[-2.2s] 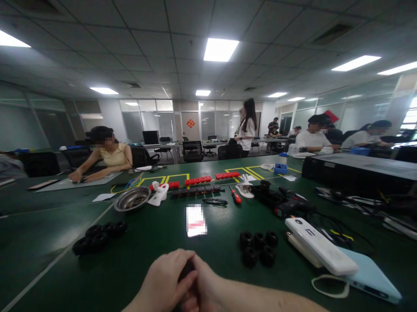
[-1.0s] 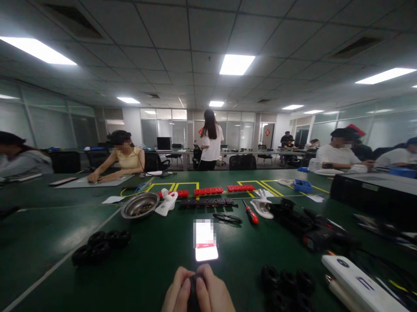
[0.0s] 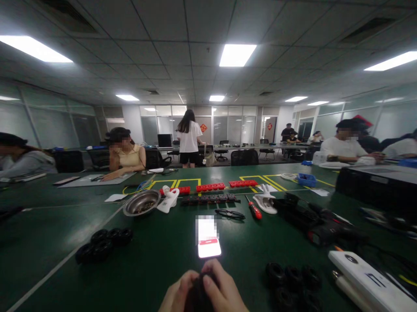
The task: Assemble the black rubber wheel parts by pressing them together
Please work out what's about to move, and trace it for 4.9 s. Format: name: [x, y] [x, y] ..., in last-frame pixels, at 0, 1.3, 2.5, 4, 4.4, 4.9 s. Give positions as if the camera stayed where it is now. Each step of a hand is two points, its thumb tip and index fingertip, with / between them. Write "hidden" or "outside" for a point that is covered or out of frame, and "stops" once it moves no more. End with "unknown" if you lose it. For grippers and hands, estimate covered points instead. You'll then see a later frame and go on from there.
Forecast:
black rubber wheel assembly: [199, 291] [200, 291] [196, 291] [193, 279] [194, 283] [191, 281]
left hand: [182, 265]/[195, 271] [204, 296]/[202, 292] [186, 267]/[188, 294] [195, 275]/[194, 269] [193, 268]/[195, 270] [195, 271]/[194, 270]
right hand: [206, 275]/[204, 277] [206, 272]/[206, 281] [195, 310]/[194, 267] [198, 295]/[197, 267] [197, 303]/[194, 269] [197, 299]/[196, 267]

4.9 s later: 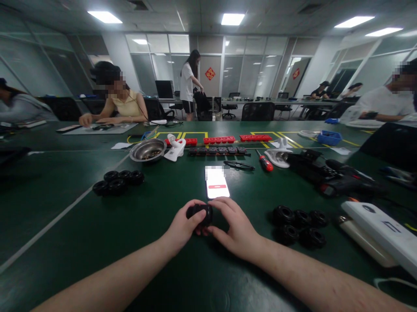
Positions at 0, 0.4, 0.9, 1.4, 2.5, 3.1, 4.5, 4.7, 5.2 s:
right hand: [209, 228]/[208, 205] [209, 231]/[206, 208] [209, 226]/[208, 207] [208, 235]/[205, 205] [211, 225]/[211, 208] [213, 220]/[213, 214] [211, 223]/[211, 207] [210, 228]/[208, 209] [211, 228]/[208, 211]

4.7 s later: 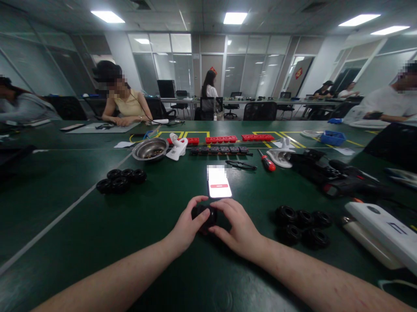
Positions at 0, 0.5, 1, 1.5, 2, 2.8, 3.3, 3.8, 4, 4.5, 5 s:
left hand: [209, 209]/[208, 201] [206, 205]/[207, 199] [205, 207]/[207, 200] [205, 205]/[206, 198] [206, 206]/[207, 199] [206, 211]/[208, 200] [205, 211]/[207, 199] [206, 207]/[205, 198] [207, 208]/[206, 197] [206, 209]/[204, 196] [206, 208]/[201, 192]
right hand: [213, 227]/[211, 208] [214, 226]/[211, 210] [212, 227]/[211, 210] [214, 225]/[211, 208] [213, 228]/[211, 209] [211, 228]/[212, 211] [211, 229]/[212, 211] [213, 228]/[213, 203] [215, 224]/[212, 207] [217, 220]/[211, 205] [216, 219]/[210, 206]

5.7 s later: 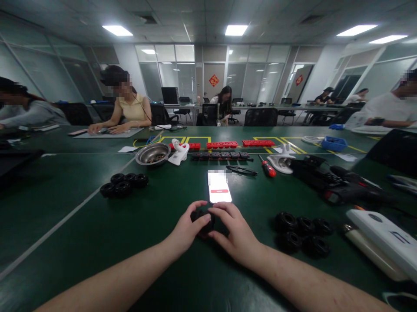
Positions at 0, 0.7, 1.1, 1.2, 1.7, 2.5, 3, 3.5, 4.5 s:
black rubber wheel assembly: [207, 222] [208, 221] [208, 220] [207, 221] [207, 220] [206, 221] [207, 221] [211, 230] [206, 219]
left hand: [209, 214]/[206, 204] [211, 220]/[205, 199] [210, 221]/[203, 197] [206, 214]/[205, 198] [208, 215]/[206, 201] [207, 220]/[205, 198] [205, 217]/[206, 200] [216, 244]/[211, 211] [210, 216]/[205, 201]
right hand: [212, 233]/[209, 210] [211, 232]/[210, 214] [211, 232]/[209, 212] [212, 234]/[207, 214] [213, 232]/[207, 212] [210, 234]/[210, 213] [210, 234]/[210, 211] [225, 217]/[219, 202] [215, 230]/[211, 210]

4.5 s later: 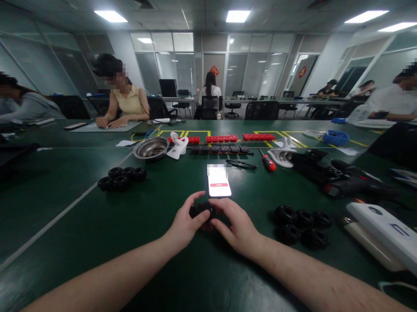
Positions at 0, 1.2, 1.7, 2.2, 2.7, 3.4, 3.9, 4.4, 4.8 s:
left hand: [210, 210]/[204, 194] [209, 209]/[200, 189] [207, 222]/[201, 189] [202, 203]/[201, 192] [206, 209]/[208, 204] [202, 200]/[204, 197] [206, 207]/[203, 195] [207, 207]/[205, 198] [207, 206]/[205, 200]
right hand: [215, 223]/[211, 203] [213, 219]/[214, 213] [213, 220]/[213, 211] [215, 212]/[215, 218] [211, 224]/[209, 206] [212, 225]/[209, 206] [211, 223]/[211, 209] [211, 220]/[214, 216] [208, 227]/[213, 213]

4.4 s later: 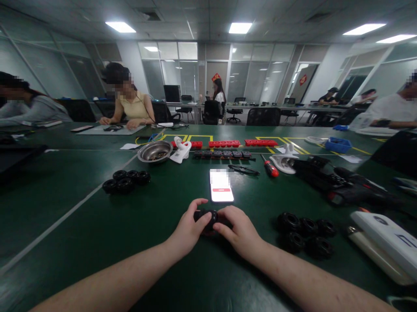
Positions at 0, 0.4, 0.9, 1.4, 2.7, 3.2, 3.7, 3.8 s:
right hand: [213, 225]/[216, 221] [211, 232]/[215, 218] [213, 226]/[216, 217] [214, 224]/[216, 217] [212, 231]/[214, 212] [214, 227]/[215, 212] [216, 221]/[218, 219] [214, 223]/[217, 219]

